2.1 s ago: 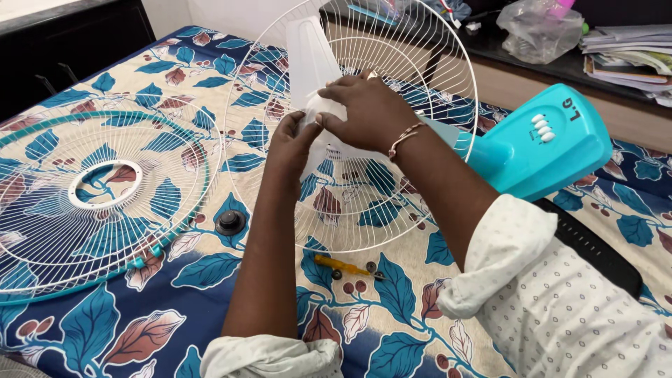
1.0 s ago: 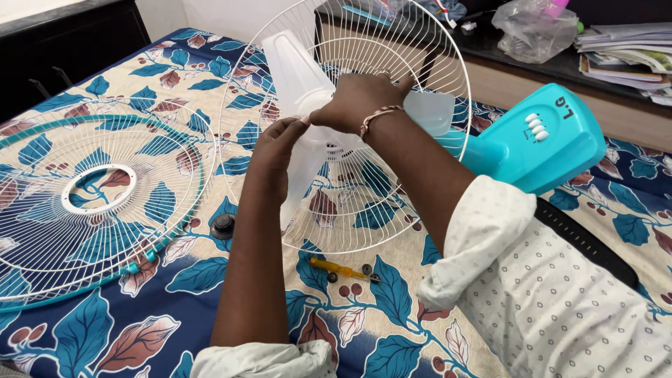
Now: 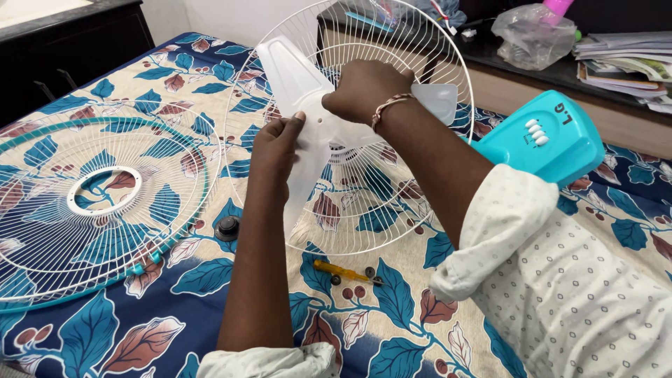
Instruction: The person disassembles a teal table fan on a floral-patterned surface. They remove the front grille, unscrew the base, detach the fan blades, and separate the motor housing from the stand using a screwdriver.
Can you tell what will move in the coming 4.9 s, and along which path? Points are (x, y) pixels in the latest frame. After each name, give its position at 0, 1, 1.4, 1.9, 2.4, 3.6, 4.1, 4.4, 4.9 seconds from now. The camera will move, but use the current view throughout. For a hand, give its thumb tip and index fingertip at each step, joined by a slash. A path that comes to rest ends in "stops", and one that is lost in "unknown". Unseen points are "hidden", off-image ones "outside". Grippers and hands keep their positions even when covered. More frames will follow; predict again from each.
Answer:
translucent three-blade fan propeller: (319, 118) (259, 117) (190, 161) (152, 197) (131, 202) stops
white plastic grille lock nut: hidden hidden (338, 137) (338, 137) (338, 137) (329, 127) stops
left hand: (302, 116)/(308, 130) (235, 114)/(245, 126) (173, 166)/(186, 169) (147, 199)/(156, 191) (206, 184)/(172, 180) (333, 150)/(329, 131) (337, 155)/(318, 145) (332, 149)/(318, 137) (341, 155)/(330, 132)
right hand: (335, 102)/(349, 93) (354, 95)/(372, 69) (350, 152)/(363, 105) (332, 181)/(339, 139) (342, 174)/(346, 134) (343, 162)/(341, 103) stops

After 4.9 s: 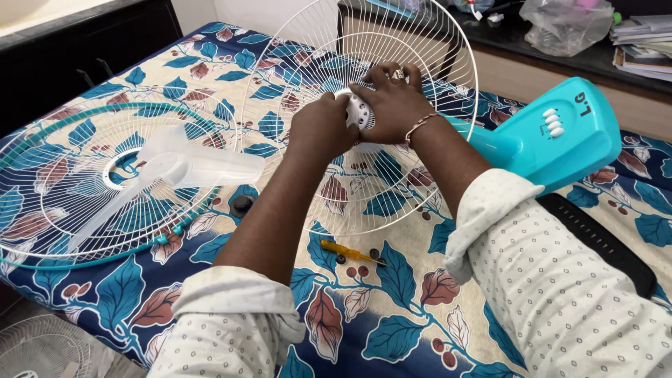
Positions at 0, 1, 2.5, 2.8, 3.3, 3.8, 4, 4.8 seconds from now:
left hand: (354, 133)/(344, 111) (353, 128)/(336, 106) (356, 118)/(340, 108) (349, 101)/(332, 118) (346, 115)/(334, 106) (354, 114)/(330, 116) (342, 98)/(327, 116) (352, 126)/(332, 110)

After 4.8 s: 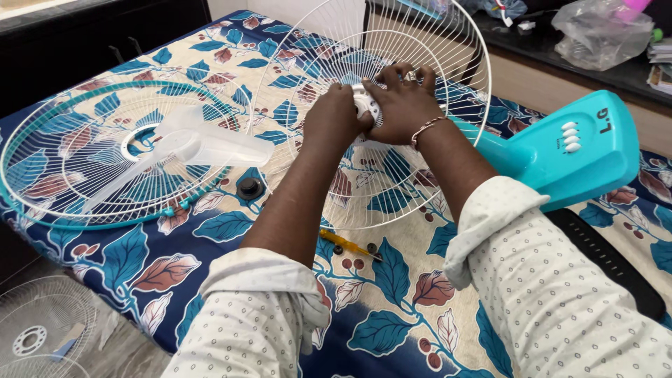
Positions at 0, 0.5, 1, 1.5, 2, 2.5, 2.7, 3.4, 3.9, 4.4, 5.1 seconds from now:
left hand: (367, 120)/(349, 103) (345, 115)/(340, 112) (358, 102)/(343, 113) (367, 103)/(339, 112) (339, 106)/(336, 109) (367, 118)/(344, 104) (366, 112)/(340, 112) (349, 92)/(335, 113) (357, 127)/(353, 96) (367, 105)/(337, 113) (351, 123)/(342, 91)
right hand: (367, 128)/(367, 79) (363, 132)/(366, 81) (363, 130)/(365, 80) (363, 134)/(364, 80) (361, 135)/(365, 82) (365, 134)/(367, 82) (368, 135)/(366, 81) (361, 144)/(362, 71) (361, 139)/(368, 51) (360, 135)/(370, 60) (362, 134)/(375, 63)

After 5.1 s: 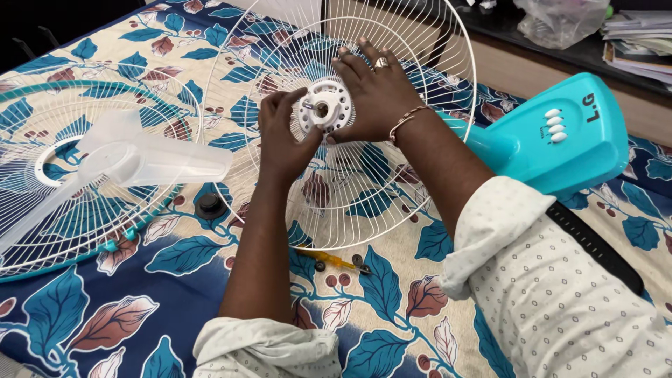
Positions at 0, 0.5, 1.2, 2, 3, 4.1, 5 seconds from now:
white wire rear fan grille: (326, 107) (326, 107) (326, 107) (326, 107) (339, 115) (333, 115) (333, 121)
white plastic grille lock nut: (319, 110) (320, 109) (319, 109) (321, 107) (330, 119) (321, 113) (305, 121)
left hand: (318, 130)/(305, 94) (329, 127)/(303, 103) (332, 107)/(319, 126) (328, 125)/(304, 102) (341, 129)/(319, 100) (336, 122)/(318, 102) (318, 122)/(287, 126)
right hand: (331, 141)/(339, 60) (330, 139)/(339, 63) (330, 137)/(338, 63) (330, 141)/(337, 61) (341, 148)/(347, 81) (429, 178)/(424, 145) (439, 160)/(430, 140)

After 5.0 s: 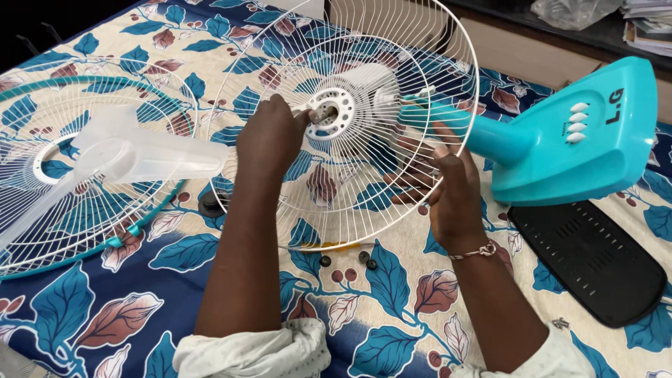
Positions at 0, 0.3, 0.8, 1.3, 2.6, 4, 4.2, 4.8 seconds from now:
white wire rear fan grille: (330, 112) (325, 110) (338, 114) (389, 77) (113, 132) (157, 121) stops
white plastic grille lock nut: (301, 112) (299, 113) (313, 123) (313, 95) (86, 173) (80, 172) stops
teal fan stand with white motor: (499, 142) (499, 142) (499, 142) (499, 142) (499, 142) (475, 152) (476, 145) (485, 151)
small white plastic pin: hidden hidden hidden hidden hidden (390, 160) (390, 160) (377, 173)
left hand: (315, 113)/(283, 119) (316, 118)/(282, 123) (329, 128)/(296, 127) (333, 99)/(303, 94) (116, 179)/(79, 175) (305, 138)/(313, 145) (308, 142)/(312, 144) (307, 151)/(314, 152)
right hand: (441, 152)/(432, 130) (437, 144)/(428, 120) (458, 138)/(453, 146) (547, 120)/(517, 99) (239, 146)/(235, 141) (457, 142)/(435, 139) (410, 159)/(409, 153) (385, 181)/(371, 160)

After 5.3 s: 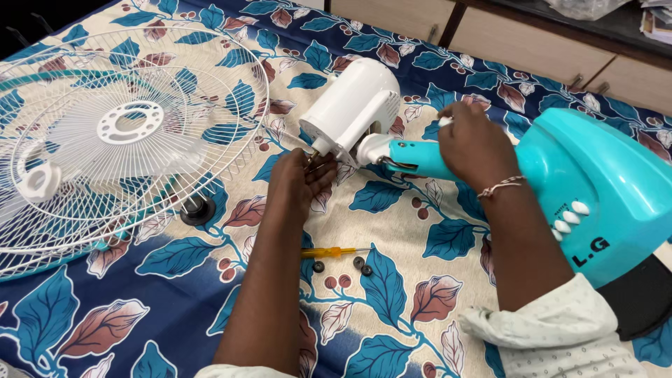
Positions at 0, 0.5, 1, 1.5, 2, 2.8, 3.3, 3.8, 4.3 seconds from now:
teal fan stand with white motor: (491, 168) (493, 167) (494, 163) (493, 151) (481, 126) (485, 109) (492, 111) (476, 95) (472, 94)
small white plastic pin: (445, 122) (428, 135) hidden hidden hidden hidden hidden hidden (391, 165)
left hand: (306, 154)/(320, 154) (350, 164)/(295, 123) (363, 170)/(284, 105) (363, 169)/(301, 120) (358, 156)/(287, 119) (349, 152)/(283, 122) (352, 152)/(286, 124) (340, 146)/(288, 129) (346, 146)/(291, 117)
right hand: (447, 127)/(446, 117) (433, 136)/(430, 138) (407, 189)/(421, 144) (413, 181)/(421, 136) (401, 160)/(415, 112) (406, 144)/(410, 97) (407, 134)/(415, 95) (404, 134)/(406, 93) (395, 173)/(382, 165)

